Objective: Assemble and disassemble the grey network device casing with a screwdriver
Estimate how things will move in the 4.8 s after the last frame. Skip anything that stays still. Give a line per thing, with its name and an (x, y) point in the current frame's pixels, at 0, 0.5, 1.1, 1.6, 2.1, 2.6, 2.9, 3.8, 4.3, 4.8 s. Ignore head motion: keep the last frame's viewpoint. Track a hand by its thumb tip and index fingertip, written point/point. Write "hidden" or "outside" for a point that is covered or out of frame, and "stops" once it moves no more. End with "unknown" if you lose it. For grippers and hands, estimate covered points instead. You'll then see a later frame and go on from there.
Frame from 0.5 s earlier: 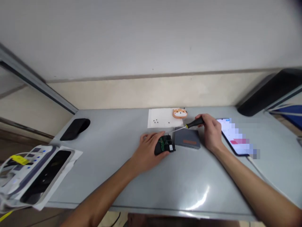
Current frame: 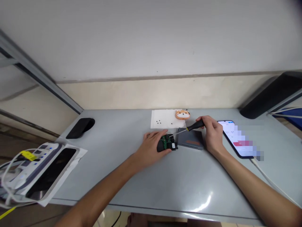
black and yellow screwdriver: (193, 127) (194, 126) (191, 131) (188, 134) (187, 141) (187, 134) (185, 132) (183, 135) (180, 138) (179, 139)
left hand: (169, 149)/(168, 132) (167, 150)/(167, 131) (164, 144)/(165, 138) (162, 140)/(163, 141) (164, 141)/(162, 144) (167, 145)/(165, 147) (168, 149)/(166, 138) (170, 148)/(169, 136) stops
right hand: (202, 117)/(196, 124) (205, 115)/(200, 123) (203, 118)/(196, 128) (200, 124)/(192, 131) (195, 138)/(192, 137) (187, 139)/(199, 129) (184, 136)/(194, 125) (185, 140)/(189, 131) (185, 141)/(182, 135) (183, 141)/(179, 135)

